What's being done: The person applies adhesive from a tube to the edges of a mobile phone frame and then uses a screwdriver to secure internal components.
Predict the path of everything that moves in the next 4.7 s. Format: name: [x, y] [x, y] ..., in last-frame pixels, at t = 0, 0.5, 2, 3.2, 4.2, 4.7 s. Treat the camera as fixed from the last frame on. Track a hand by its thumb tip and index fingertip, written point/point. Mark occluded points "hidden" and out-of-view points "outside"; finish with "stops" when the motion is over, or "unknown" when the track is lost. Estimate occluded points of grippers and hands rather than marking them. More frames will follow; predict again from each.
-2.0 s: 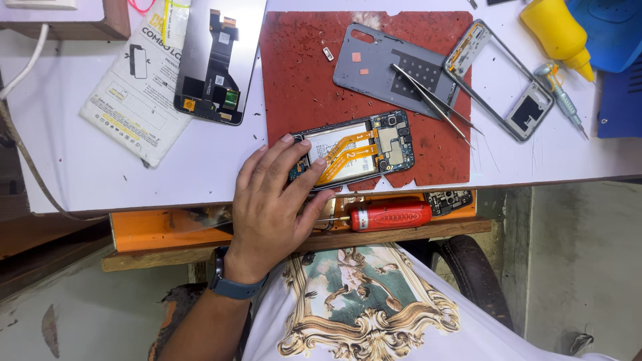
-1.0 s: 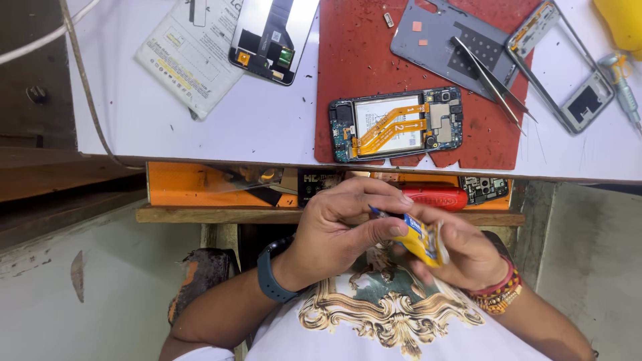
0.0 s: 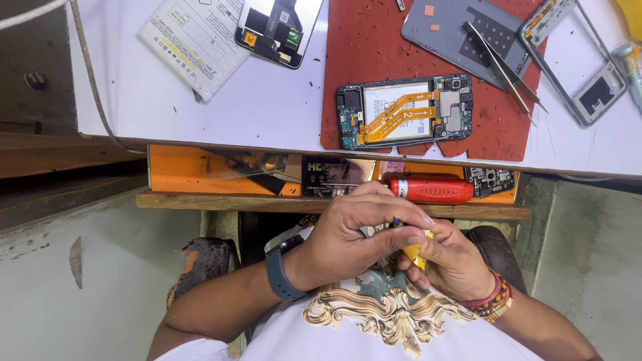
yellow adhesive tube: [415, 249] [414, 250] [418, 238] [446, 208] [455, 174] [437, 174]
left hand: [416, 240]/[424, 228] [415, 241]/[422, 229] [413, 236]/[424, 218] [424, 247]/[432, 204] [371, 167]/[367, 123] [357, 163]/[362, 153]
right hand: [424, 238]/[407, 244] [422, 238]/[406, 244] [428, 233]/[412, 234] [461, 199]/[465, 166] [472, 184]/[485, 172] [451, 186]/[463, 175]

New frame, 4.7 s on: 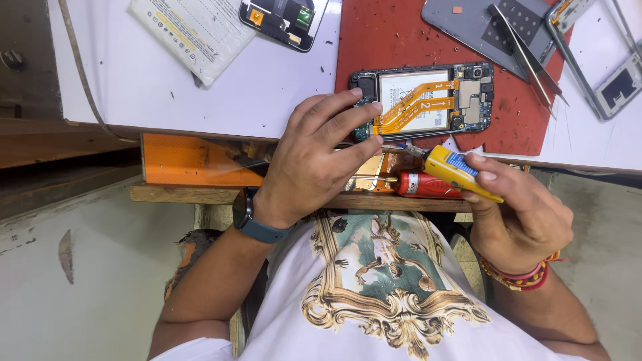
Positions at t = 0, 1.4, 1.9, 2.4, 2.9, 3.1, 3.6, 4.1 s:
yellow adhesive tube: [453, 169] [446, 170] [441, 168] [451, 165] [467, 163] [460, 163] [458, 163] [469, 163]
right hand: [469, 182]/[482, 172] [457, 183]/[472, 178] [459, 180]/[467, 175] [472, 174]/[477, 169] [486, 177]/[498, 168] [481, 177]/[492, 168] [484, 175]/[489, 167] [490, 176]/[500, 167]

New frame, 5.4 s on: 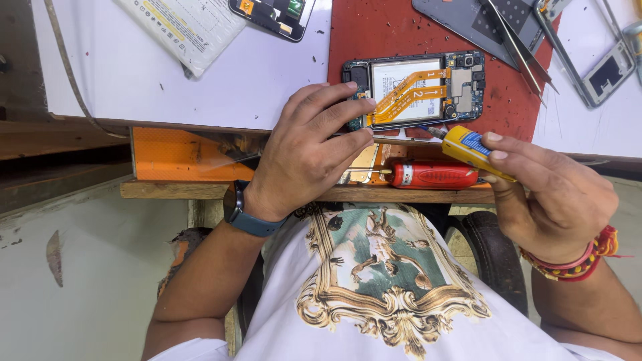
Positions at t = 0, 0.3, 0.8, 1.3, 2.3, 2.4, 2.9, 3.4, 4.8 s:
yellow adhesive tube: [471, 149] [479, 149] [489, 145] [497, 144] [515, 140] [519, 141] [512, 141] [509, 142] [578, 88]
left hand: [365, 145]/[365, 137] [365, 146]/[368, 137] [365, 142]/[364, 135] [366, 142]/[365, 134] [367, 143]/[367, 133] [368, 142]/[367, 133] [369, 143]/[368, 131] [368, 142]/[368, 132] [371, 133]/[365, 111]
right hand: [497, 163]/[504, 155] [502, 159]/[511, 152] [510, 156]/[519, 148] [518, 156]/[527, 145] [531, 156]/[545, 146] [535, 159]/[550, 147] [531, 155]/[542, 141] [527, 151]/[537, 143] [542, 120]/[586, 109]

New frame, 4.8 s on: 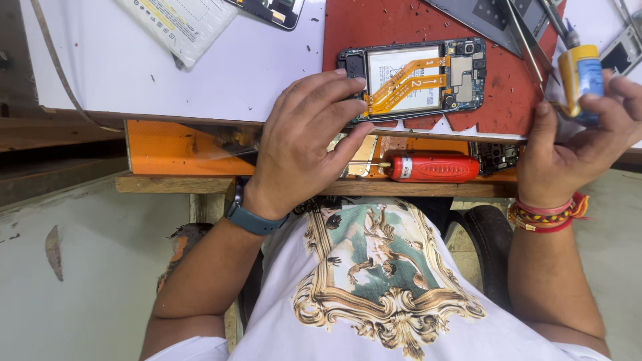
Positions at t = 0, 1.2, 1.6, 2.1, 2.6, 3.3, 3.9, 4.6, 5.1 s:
yellow adhesive tube: [582, 80] [627, 70] stops
metal tweezers: [530, 40] [530, 40] [530, 40] [530, 40] [530, 40] [530, 40] [530, 40] [547, 35] [443, 176]
left hand: [365, 129]/[359, 106] [361, 125]/[357, 112] [365, 123]/[362, 108] [363, 133]/[379, 118] [364, 129]/[382, 119] stops
right hand: [544, 114]/[590, 102] [385, 156]/[382, 124] [390, 149]/[382, 121] [410, 148]/[404, 122] [424, 148]/[423, 118] [445, 150]/[449, 118] [445, 147]/[459, 115] [546, 85]/[566, 56] [415, 159]/[433, 172]

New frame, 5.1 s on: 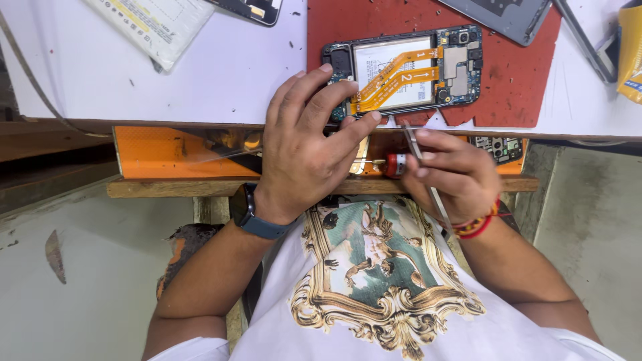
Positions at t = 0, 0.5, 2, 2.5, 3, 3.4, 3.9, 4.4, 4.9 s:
metal tweezers: [426, 175] [414, 178] [408, 178] [407, 177] [404, 179] [402, 178] stops
left hand: [356, 127]/[375, 116] [357, 129]/[375, 115] [350, 130]/[366, 117] [337, 130]/[352, 120] [339, 130]/[354, 118] [338, 131]/[355, 119] [341, 128]/[355, 120] [338, 129]/[352, 120] [340, 129]/[366, 118]
right hand: [408, 155]/[426, 168] [392, 151]/[407, 167] [385, 150]/[401, 167] [384, 150]/[402, 167] [383, 154]/[399, 167] [379, 154]/[395, 167] [375, 154]/[394, 168] stops

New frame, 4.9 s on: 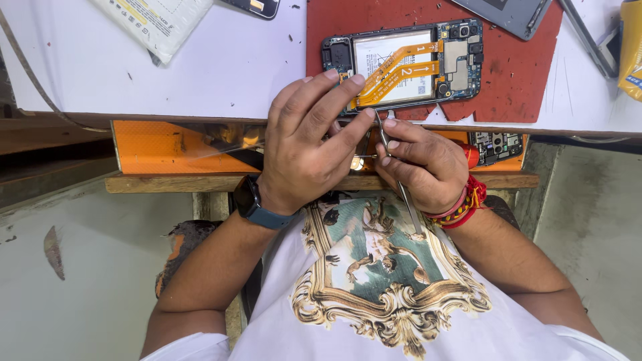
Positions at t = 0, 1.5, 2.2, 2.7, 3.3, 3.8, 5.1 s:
metal tweezers: [399, 173] [422, 174] [423, 175] [423, 174] [430, 172] [437, 180] [423, 171]
left hand: [342, 124]/[368, 114] [336, 122]/[367, 114] [343, 128]/[369, 118] [383, 130]/[405, 114] [382, 137]/[403, 114] stops
right hand: [373, 149]/[393, 162] [398, 146]/[415, 162] [401, 144]/[418, 164] [395, 148]/[417, 162] [406, 142]/[425, 160] [418, 140]/[426, 154] [430, 125]/[417, 108]

